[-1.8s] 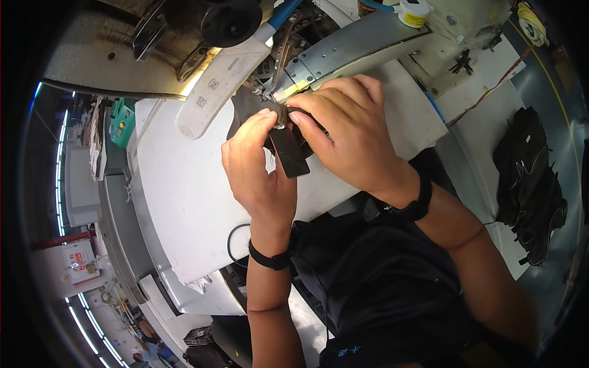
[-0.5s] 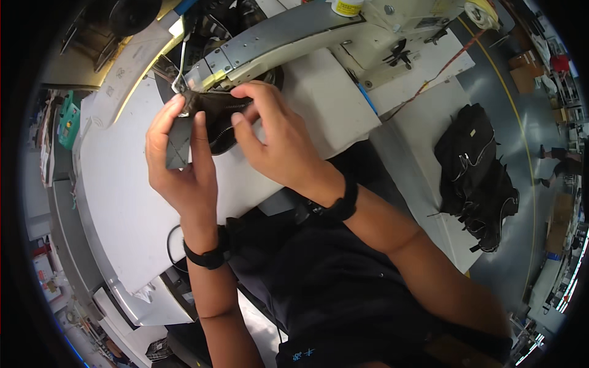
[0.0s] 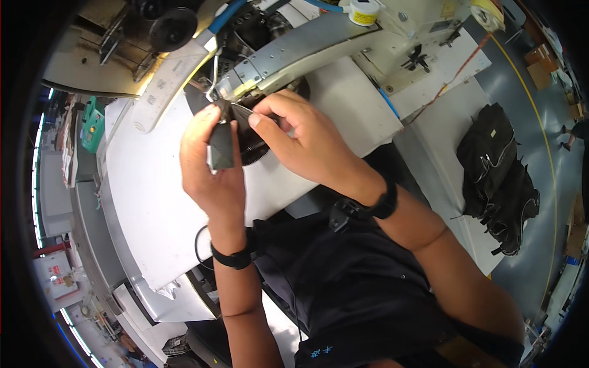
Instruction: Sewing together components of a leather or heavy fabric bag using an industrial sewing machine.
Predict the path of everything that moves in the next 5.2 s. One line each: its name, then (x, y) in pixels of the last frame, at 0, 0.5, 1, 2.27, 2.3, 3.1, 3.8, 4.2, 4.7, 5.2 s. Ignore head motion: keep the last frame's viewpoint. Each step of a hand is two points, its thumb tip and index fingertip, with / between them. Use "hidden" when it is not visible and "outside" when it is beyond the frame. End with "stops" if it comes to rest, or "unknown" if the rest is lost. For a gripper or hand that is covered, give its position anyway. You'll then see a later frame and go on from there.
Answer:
dark olive zippered bag with plaid lining and leather tab: (243, 129) (259, 120) (261, 116) (233, 123) (232, 125) (226, 120) (228, 118) (228, 117) (229, 116) (232, 116)
left hand: (232, 126)/(216, 109) (242, 123)/(226, 109) (240, 118)/(224, 107) (208, 108)/(204, 101) (208, 107)/(203, 101) (201, 107)/(205, 91) (202, 105)/(209, 95) (206, 107)/(209, 93) (207, 107)/(207, 95) (206, 103)/(206, 90)
right hand: (254, 119)/(260, 117) (243, 89)/(270, 81) (237, 81)/(270, 75) (239, 113)/(252, 108) (238, 113)/(251, 108) (233, 111)/(247, 114) (237, 100)/(257, 105) (237, 99)/(258, 103) (237, 94)/(259, 103) (235, 92)/(251, 93)

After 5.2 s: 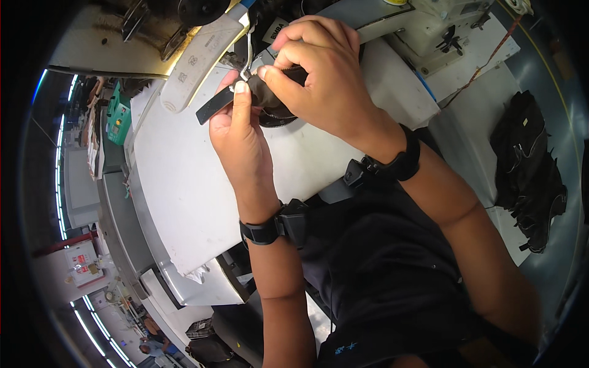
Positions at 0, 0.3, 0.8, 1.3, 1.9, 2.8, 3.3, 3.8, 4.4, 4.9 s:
dark olive zippered bag with plaid lining and leather tab: (266, 98) (265, 96) (267, 96) (268, 96) (268, 95) (283, 78) (274, 52) (265, 71) (261, 78) (257, 79)
left hand: (238, 85)/(236, 73) (235, 83)/(239, 70) (235, 81)/(244, 72) (237, 81)/(246, 72) (238, 91)/(239, 93) (283, 83)/(255, 65) (252, 90)/(248, 55) (249, 81)/(246, 58) stops
right hand: (268, 73)/(285, 74) (267, 71)/(286, 73) (267, 69)/(289, 73) (269, 68)/(288, 72) (270, 63)/(290, 73) (276, 38)/(258, 36) (314, 55)/(310, 51) (276, 117)/(274, 98) (272, 105)/(280, 106) (271, 106)/(278, 105)

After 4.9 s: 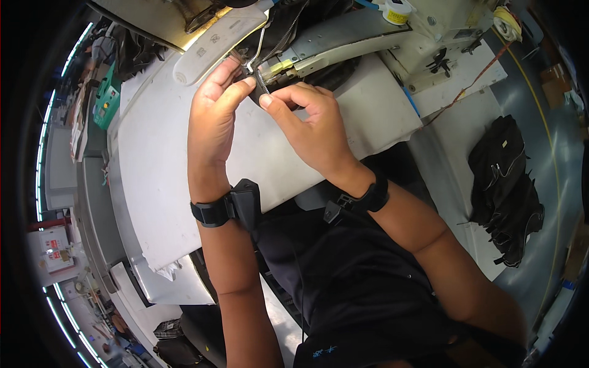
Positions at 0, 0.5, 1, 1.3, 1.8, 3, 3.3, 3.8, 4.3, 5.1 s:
dark olive zippered bag with plaid lining and leather tab: (257, 75) (257, 75) (260, 86) (258, 76) (258, 75) (255, 76) (255, 74) (266, 89) (237, 106) (285, 184)
left hand: (249, 77)/(250, 54) (254, 79)/(253, 55) (256, 80)/(253, 54) (256, 79)/(253, 56) (258, 79)/(255, 57) (263, 84)/(249, 57) (263, 87)/(247, 52) (249, 96)/(219, 77) (196, 95)/(206, 97) (203, 140)/(191, 107)
right hand: (266, 103)/(272, 103) (266, 100)/(270, 103) (256, 57)/(294, 100) (264, 88)/(279, 108) (267, 97)/(280, 107) (274, 108)/(278, 109) (270, 104)/(275, 107) (308, 100)/(308, 84) (257, 105)/(286, 116) (303, 207)/(323, 201)

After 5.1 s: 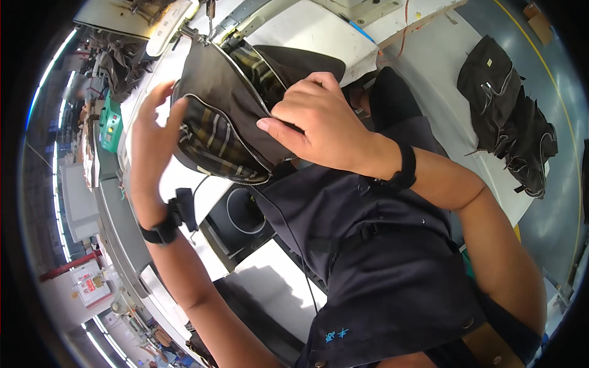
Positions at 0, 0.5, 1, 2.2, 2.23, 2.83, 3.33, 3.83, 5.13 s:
dark olive zippered bag with plaid lining and leather tab: (244, 112) (257, 108) (255, 104) (255, 99) (255, 99) (250, 98) (243, 102) (246, 98) (244, 96)
left hand: (184, 106)/(172, 86) (236, 135)/(215, 109) (266, 84)/(229, 70) (264, 116)/(244, 94) (264, 116)/(244, 94) (279, 115)/(255, 92) (298, 116)/(261, 92) (303, 133)/(266, 101) (250, 122)/(247, 115)
right hand: (263, 129)/(284, 123) (302, 126)/(309, 118) (283, 95)/(285, 92) (266, 94)/(260, 89) (266, 94)/(261, 90) (268, 95)/(263, 91) (268, 85)/(261, 86) (252, 88)/(254, 89) (252, 94)/(262, 103)

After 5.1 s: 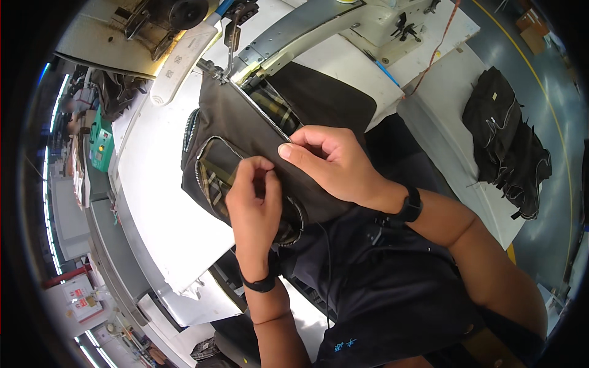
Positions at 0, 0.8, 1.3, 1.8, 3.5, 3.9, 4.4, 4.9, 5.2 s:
dark olive zippered bag with plaid lining and leather tab: (267, 147) (250, 147) (244, 138) (243, 134) (254, 126) (251, 127) (243, 122) (240, 124) (235, 120)
left hand: (271, 173)/(268, 166) (234, 207)/(238, 175) (216, 167)/(219, 142) (204, 143)/(207, 122) (261, 163)/(253, 143) (249, 149)/(249, 125) (289, 159)/(257, 124) (263, 131)/(233, 99) (250, 122)/(227, 97)
right hand: (281, 151)/(290, 160) (274, 144)/(280, 158) (253, 115)/(255, 131) (238, 101)/(239, 110) (273, 149)/(282, 139) (270, 154)/(280, 148) (266, 144)/(273, 143) (243, 114)/(250, 119) (240, 101)/(251, 110)

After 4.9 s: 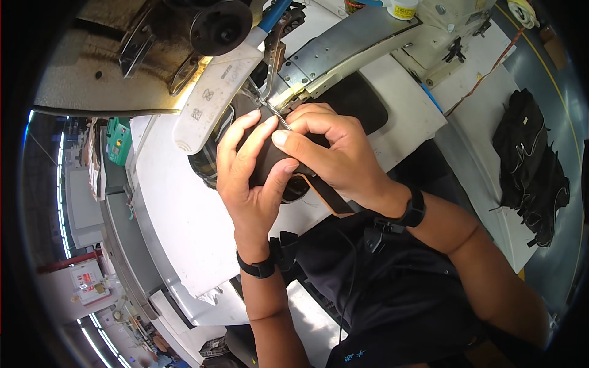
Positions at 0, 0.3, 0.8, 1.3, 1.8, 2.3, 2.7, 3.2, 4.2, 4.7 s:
dark olive zippered bag with plaid lining and leather tab: (278, 152) (271, 147) (279, 134) (278, 133) (283, 134) (284, 130) (322, 143) (319, 129) (328, 126) (329, 128)
left hand: (303, 161)/(270, 122) (288, 147)/(262, 118) (289, 156)/(286, 132) (281, 151)/(267, 136) (276, 139)/(268, 116) (282, 131)/(247, 116) (272, 126)/(256, 112) (296, 140)/(269, 121) (279, 118)/(279, 130) (258, 120)/(269, 132)
right hand: (282, 142)/(289, 147) (278, 126)/(289, 136) (310, 124)/(301, 120) (306, 123)/(308, 118) (303, 114)/(304, 107) (310, 124)/(309, 110) (295, 83)/(312, 80) (293, 84)/(290, 78) (285, 88)/(285, 89) (283, 94)/(283, 91)

